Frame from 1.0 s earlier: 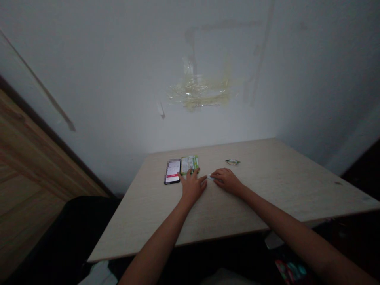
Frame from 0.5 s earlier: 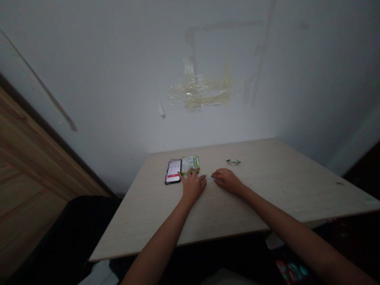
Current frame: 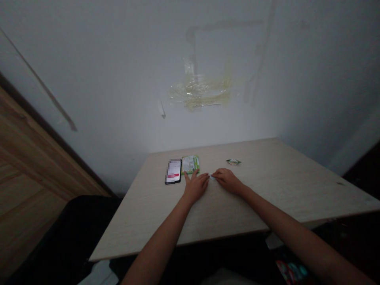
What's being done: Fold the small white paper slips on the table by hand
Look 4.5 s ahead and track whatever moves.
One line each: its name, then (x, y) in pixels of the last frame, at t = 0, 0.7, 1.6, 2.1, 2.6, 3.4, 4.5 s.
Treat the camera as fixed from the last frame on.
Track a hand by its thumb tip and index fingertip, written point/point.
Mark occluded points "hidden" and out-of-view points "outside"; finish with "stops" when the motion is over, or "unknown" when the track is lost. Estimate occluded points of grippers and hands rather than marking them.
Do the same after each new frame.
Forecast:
left hand: (208, 181)/(211, 177) (211, 187)/(214, 182) (208, 182)/(210, 176) (211, 179)/(212, 176) (213, 174)/(213, 175) stops
right hand: (216, 179)/(210, 176) (216, 179)/(210, 176) (217, 180)/(213, 175) (218, 175)/(216, 175) (219, 171)/(216, 168) (218, 175)/(217, 175) (217, 175)/(215, 174)

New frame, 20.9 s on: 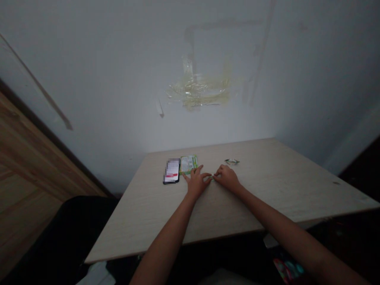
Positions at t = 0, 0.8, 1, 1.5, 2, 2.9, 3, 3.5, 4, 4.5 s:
left hand: (211, 179)/(211, 175) (210, 177)/(210, 175) (209, 176)/(210, 174) (210, 175)/(211, 174) (210, 175)/(211, 175) (204, 172)/(204, 171) (203, 172)/(204, 171) (202, 172)/(203, 172) (207, 176)/(208, 175) (210, 178)/(207, 176)
right hand: (214, 176)/(215, 177) (216, 178)/(215, 174) (216, 175)/(216, 174) (216, 174)/(215, 174) (215, 174)/(215, 175) (220, 169)/(220, 170) (220, 168)/(220, 170) (222, 168)/(221, 170) (219, 172)/(218, 171) (217, 176)/(219, 174)

